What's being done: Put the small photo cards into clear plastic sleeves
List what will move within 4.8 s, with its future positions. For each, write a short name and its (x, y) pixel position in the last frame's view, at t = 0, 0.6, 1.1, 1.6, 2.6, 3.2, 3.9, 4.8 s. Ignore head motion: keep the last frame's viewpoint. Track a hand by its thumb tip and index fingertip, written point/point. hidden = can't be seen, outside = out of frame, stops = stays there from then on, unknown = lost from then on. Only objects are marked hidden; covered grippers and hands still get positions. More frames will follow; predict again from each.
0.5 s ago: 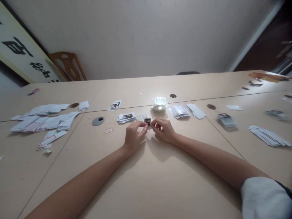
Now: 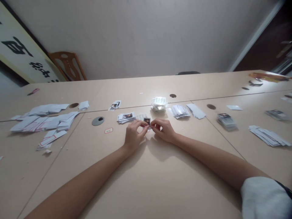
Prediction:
left hand: (148, 126)/(148, 127) (145, 126)/(146, 127) (150, 126)/(146, 126) (149, 126)/(147, 129) (144, 127)/(145, 128) (142, 126)/(146, 126) (146, 125)/(145, 118) (141, 128)/(146, 121)
right hand: (153, 126)/(152, 128) (155, 126)/(154, 127) (154, 126)/(153, 127) (151, 126)/(153, 128) (155, 125)/(156, 128) (157, 123)/(158, 126) (158, 118)/(158, 116) (156, 121)/(156, 120)

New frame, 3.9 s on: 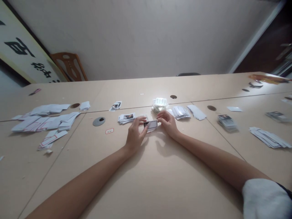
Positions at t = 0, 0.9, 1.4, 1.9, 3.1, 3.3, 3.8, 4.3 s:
dark photo sticker card: (146, 124) (144, 126) (143, 126) (144, 125) (150, 129) (151, 130) (151, 131) (156, 118)
white backing paper: (152, 125) (154, 127) (156, 127) (161, 123) (181, 111) stops
left hand: (147, 126)/(146, 119) (142, 129)/(147, 122) (140, 130)/(147, 122) (140, 130)/(145, 121) (151, 130)/(148, 121) (152, 133)/(150, 122) (153, 133)/(152, 125) (148, 129)/(147, 121)
right hand: (159, 119)/(159, 117) (157, 122)/(157, 121) (160, 122)/(158, 120) (165, 117)/(163, 117) (156, 120)/(156, 118) (150, 134)/(149, 133) (152, 131)/(154, 132) (157, 123)/(159, 117)

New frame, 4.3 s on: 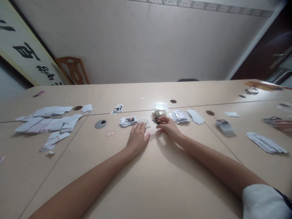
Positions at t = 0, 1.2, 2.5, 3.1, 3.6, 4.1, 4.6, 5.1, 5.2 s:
dark photo sticker card: (156, 121) (152, 116) (160, 120) (153, 129) (154, 130) (155, 130) stops
clear plastic case: (144, 122) (148, 129) (152, 129) (152, 133) (154, 133) (155, 134) stops
left hand: (148, 133)/(148, 124) (153, 134)/(149, 121) (152, 130)/(147, 124) (152, 130)/(148, 127) (151, 127)/(150, 127) (152, 128)/(150, 128) stops
right hand: (158, 126)/(159, 121) (152, 130)/(153, 118) (161, 119)/(164, 119) (153, 127)/(156, 130) stops

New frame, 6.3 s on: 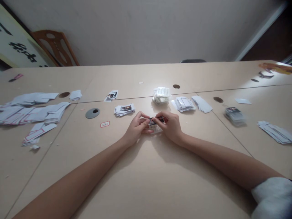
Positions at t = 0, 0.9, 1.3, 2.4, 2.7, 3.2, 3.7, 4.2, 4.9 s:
right hand: (154, 118)/(156, 120) (154, 118)/(156, 121) (154, 118)/(156, 121) (155, 118)/(156, 120) (155, 119)/(156, 121) (155, 112)/(160, 122) (158, 105)/(158, 121) (157, 107)/(162, 122) (156, 115)/(162, 120)

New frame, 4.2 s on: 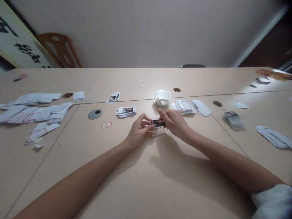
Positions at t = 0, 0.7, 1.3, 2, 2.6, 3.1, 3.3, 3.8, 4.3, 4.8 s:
dark photo sticker card: (158, 123) (155, 120) (154, 119) (154, 120) (154, 119) (152, 118) (151, 117) (151, 115) (193, 109) (233, 111)
clear plastic case: (159, 128) (156, 124) (156, 124) (156, 124) (155, 124) (154, 123) (153, 122) (153, 119) (194, 113) (235, 114)
left hand: (157, 125)/(149, 123) (154, 122)/(146, 120) (154, 121)/(146, 120) (154, 122)/(146, 120) (154, 122)/(146, 120) (152, 120)/(144, 119) (150, 119)/(143, 118) (151, 119)/(144, 116) (152, 119)/(148, 115) (154, 121)/(149, 117)
right hand: (159, 109)/(163, 124) (158, 117)/(164, 122) (159, 116)/(162, 121) (159, 116)/(162, 121) (158, 116)/(163, 119) (159, 115)/(159, 119) (159, 117)/(157, 117) (147, 124)/(153, 109) (186, 116)/(197, 104) (226, 113)/(240, 108)

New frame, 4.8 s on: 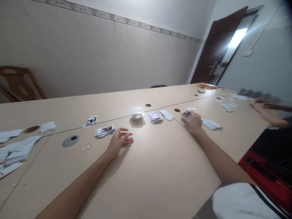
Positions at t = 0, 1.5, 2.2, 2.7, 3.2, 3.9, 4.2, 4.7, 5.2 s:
photo sticker card with white backing: (106, 130) (106, 130) (107, 133) (109, 132) (106, 129) (124, 133) stops
left hand: (131, 133)/(128, 131) (126, 138)/(128, 138) (112, 134)/(114, 131) (112, 134)/(115, 132) (115, 131)/(118, 127) (128, 135)/(126, 128) (127, 134)/(124, 130) (125, 133)/(125, 132) (123, 135)/(124, 131)

